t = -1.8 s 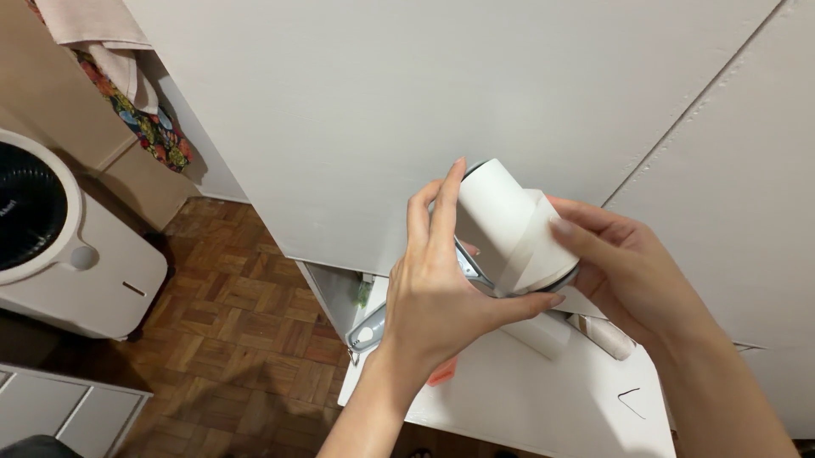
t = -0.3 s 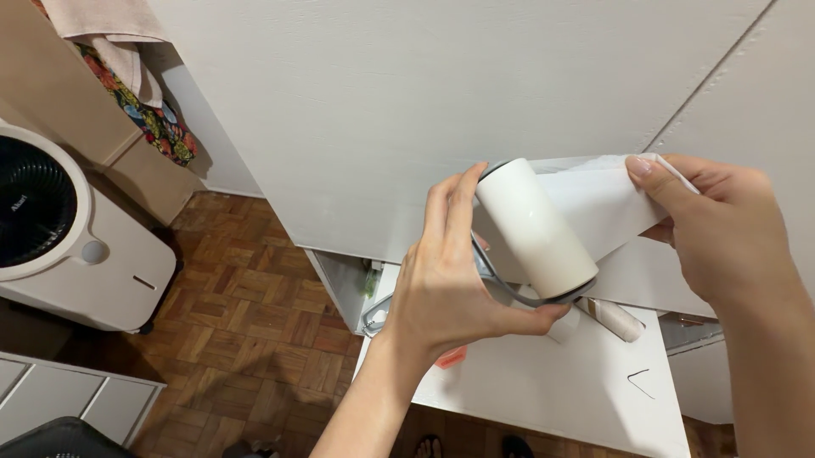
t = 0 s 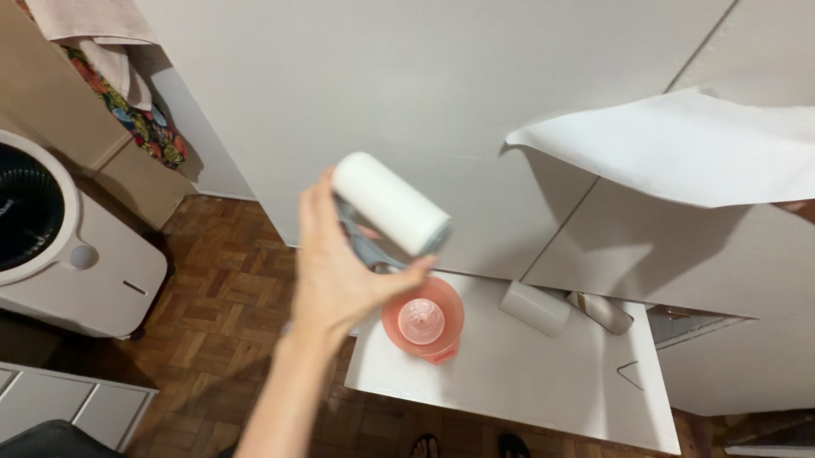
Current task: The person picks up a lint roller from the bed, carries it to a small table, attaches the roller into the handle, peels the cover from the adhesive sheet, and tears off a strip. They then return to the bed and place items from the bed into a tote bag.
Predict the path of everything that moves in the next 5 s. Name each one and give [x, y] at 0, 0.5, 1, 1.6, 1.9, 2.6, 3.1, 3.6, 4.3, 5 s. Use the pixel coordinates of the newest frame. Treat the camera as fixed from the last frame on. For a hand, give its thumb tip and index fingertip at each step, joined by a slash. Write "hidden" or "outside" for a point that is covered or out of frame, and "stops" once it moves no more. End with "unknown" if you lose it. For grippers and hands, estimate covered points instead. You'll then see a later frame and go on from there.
lint roller with gray handle: [379, 219] [420, 207] [431, 227] [436, 250] [394, 266] [430, 275] [456, 287] [464, 284] [462, 289] [460, 294]
white adhesive sheet: [681, 150] [637, 247] [589, 292] [569, 341] [518, 338] [530, 315] [586, 362] [604, 371] [595, 338] [574, 333]
left hand: [439, 268]/[339, 164] [479, 258]/[349, 121] [479, 282]/[428, 157] [484, 315]/[423, 182] [445, 316]/[364, 203] [466, 310]/[358, 228] [494, 326]/[390, 234] [500, 325]/[401, 234] [502, 331]/[399, 239] [501, 338]/[392, 245]
right hand: [744, 147]/[724, 140] [643, 238]/[658, 195] [572, 274]/[571, 258] [487, 230]/[484, 251] [483, 238]/[473, 243] [528, 300]/[522, 278] [579, 335]/[577, 328] [614, 336]/[599, 350] [591, 339]/[598, 334] [569, 339]/[584, 335]

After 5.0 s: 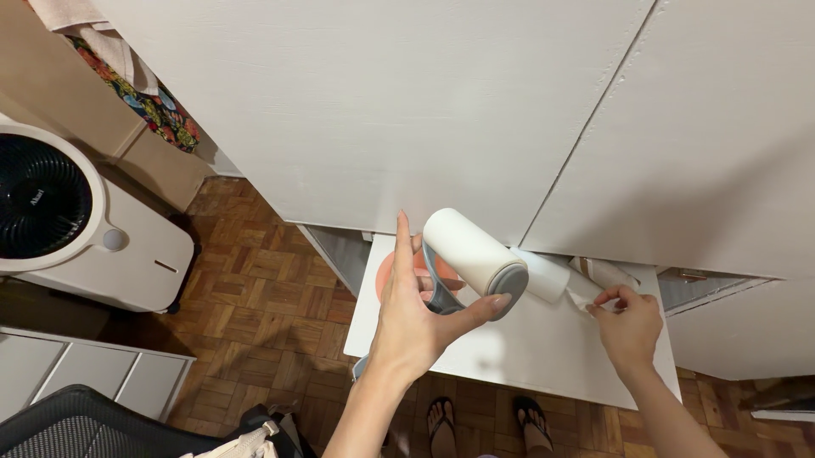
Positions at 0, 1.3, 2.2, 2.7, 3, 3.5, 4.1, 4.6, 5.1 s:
lint roller with gray handle: [463, 265] [510, 262] [502, 238] [502, 230] [496, 221] [536, 245] [519, 247] [473, 315] [487, 309]
white adhesive sheet: [590, 300] [596, 319] stops
white lint roller cover: [545, 276] [572, 235] [554, 213] [551, 195] [548, 196] [600, 246] [555, 244] [500, 307] [504, 298]
left hand: [505, 308]/[396, 218] [533, 330]/[471, 177] [530, 305]/[455, 151] [532, 294]/[453, 142] [529, 291]/[452, 134] [547, 327]/[531, 157] [533, 319]/[524, 166] [495, 355]/[429, 251] [459, 343]/[459, 345]
right hand: [587, 306]/[603, 302] [593, 254]/[577, 202] [580, 234]/[564, 189] [574, 197]/[556, 172] [555, 222]/[554, 176] [601, 171]/[561, 174] [565, 167]/[531, 176] [509, 310]/[500, 297] [519, 285]/[515, 264]

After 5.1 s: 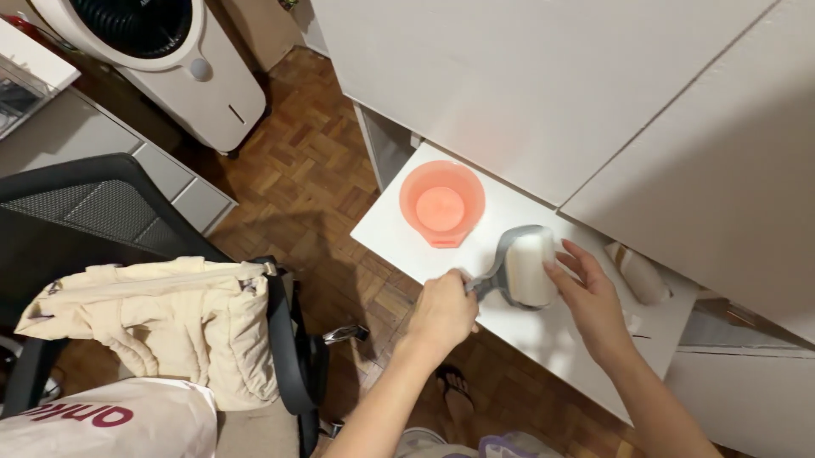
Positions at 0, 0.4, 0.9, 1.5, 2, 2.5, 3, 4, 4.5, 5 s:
lint roller with gray handle: [512, 271] [518, 247] [518, 224] hidden hidden hidden hidden hidden hidden hidden
white lint roller cover: [535, 267] [527, 231] [534, 210] hidden hidden hidden hidden hidden hidden hidden
white shopping bag with maroon lettering: [115, 422] [115, 422] [115, 422] [115, 422] [115, 422] outside [80, 448] outside outside outside
left hand: [469, 292]/[468, 295] [502, 290]/[493, 285] [479, 265]/[452, 247] [197, 363]/[190, 344] outside outside [92, 427]/[76, 370] outside outside outside
right hand: [555, 266]/[560, 246] [566, 281]/[565, 251] [490, 244]/[474, 221] [287, 311]/[263, 309] [163, 440]/[137, 429] outside/[189, 406] outside/[177, 451] [27, 405]/[37, 377] [79, 361]/[63, 334] [52, 337]/[4, 316]

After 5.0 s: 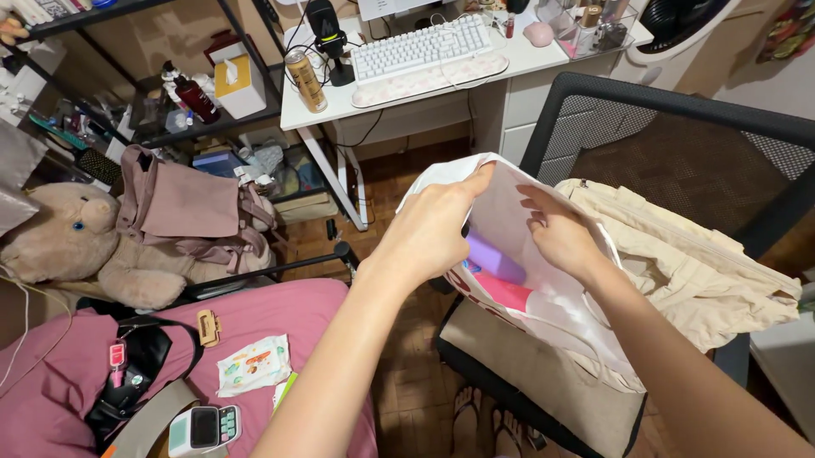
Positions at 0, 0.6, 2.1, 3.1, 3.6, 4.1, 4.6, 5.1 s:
white shopping bag with maroon lettering: [528, 274] [497, 268] [439, 210] [452, 227] [399, 190] [297, 164] [269, 154] [265, 141]
pink bottle with white pump top: [509, 294] [509, 294] [472, 287] [447, 241] [353, 135] [362, 51] [340, 82] [340, 86]
left hand: [444, 236]/[490, 161] [423, 248]/[448, 183] [399, 234]/[413, 175] [378, 242]/[380, 179] [328, 217]/[326, 174] [283, 188]/[283, 148] [259, 180]/[254, 140] [256, 175]/[255, 135]
right hand: [532, 219]/[517, 183] [512, 258]/[498, 234] [486, 321]/[488, 290] [494, 265]/[495, 247] [432, 151]/[436, 138] [408, 19]/[414, 11] [361, 78]/[366, 65] [350, 78]/[344, 60]

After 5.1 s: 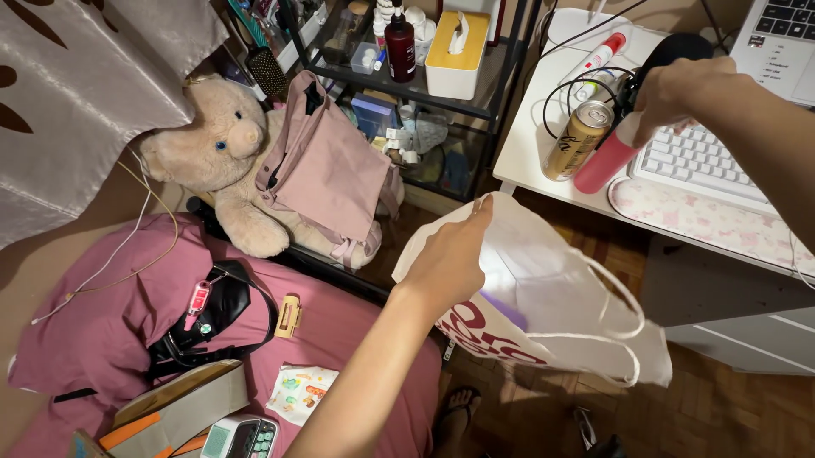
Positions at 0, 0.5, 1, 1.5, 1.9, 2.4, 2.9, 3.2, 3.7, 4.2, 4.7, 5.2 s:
white shopping bag with maroon lettering: [528, 293] [529, 297] [591, 352] [637, 398] [649, 422] [635, 426] [608, 409] [600, 393] [594, 394] [597, 394] [608, 399] [605, 398]
left hand: [457, 267]/[482, 200] [458, 261]/[493, 190] [524, 309]/[585, 232] [543, 342]/[626, 250] [549, 354]/[624, 253] [536, 362]/[624, 267] [524, 332]/[605, 239] [541, 324]/[628, 224] [525, 322]/[594, 216] [517, 323]/[583, 219] [523, 326]/[589, 223] [514, 331]/[584, 227]
right hand: [634, 155]/[637, 115] [629, 178]/[610, 200] [479, 298]/[492, 262] [505, 305]/[511, 259] [511, 335]/[505, 326] [525, 325]/[546, 310] [541, 354]/[527, 345] [515, 343]/[514, 337] [507, 327]/[508, 329] [504, 327]/[505, 338] [556, 321]/[557, 344] [548, 321]/[547, 332]

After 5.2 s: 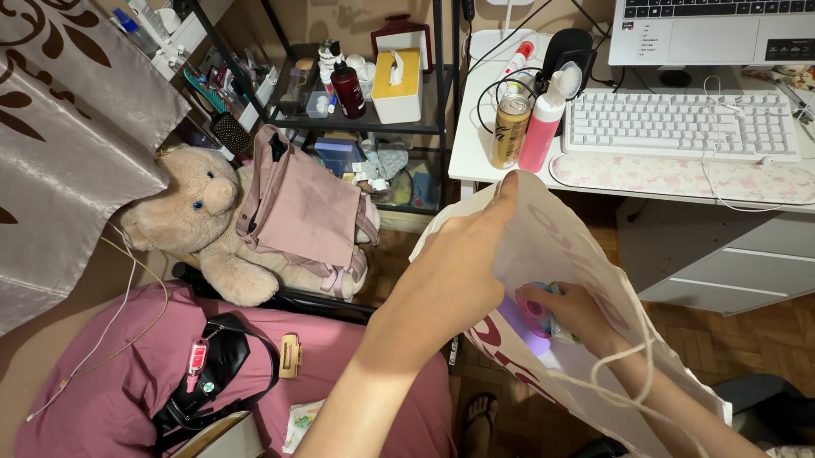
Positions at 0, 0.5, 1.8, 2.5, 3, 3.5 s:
white shopping bag with maroon lettering: [554, 312] [554, 311] [730, 375] [656, 323] [572, 262] [479, 219]
bunch of colorful correction tapes: [540, 312] [540, 316] [660, 366] [630, 304] [605, 238] [665, 175]
left hand: [470, 278]/[505, 179] [478, 276]/[512, 170] [629, 307]/[720, 199] [559, 269]/[615, 163] [476, 241]/[479, 150] [411, 218]/[396, 151]
right hand: [526, 292]/[530, 305] [525, 294]/[534, 301] [663, 323]/[665, 327] [631, 264]/[614, 272] [612, 204]/[599, 239] [677, 149]/[661, 172]

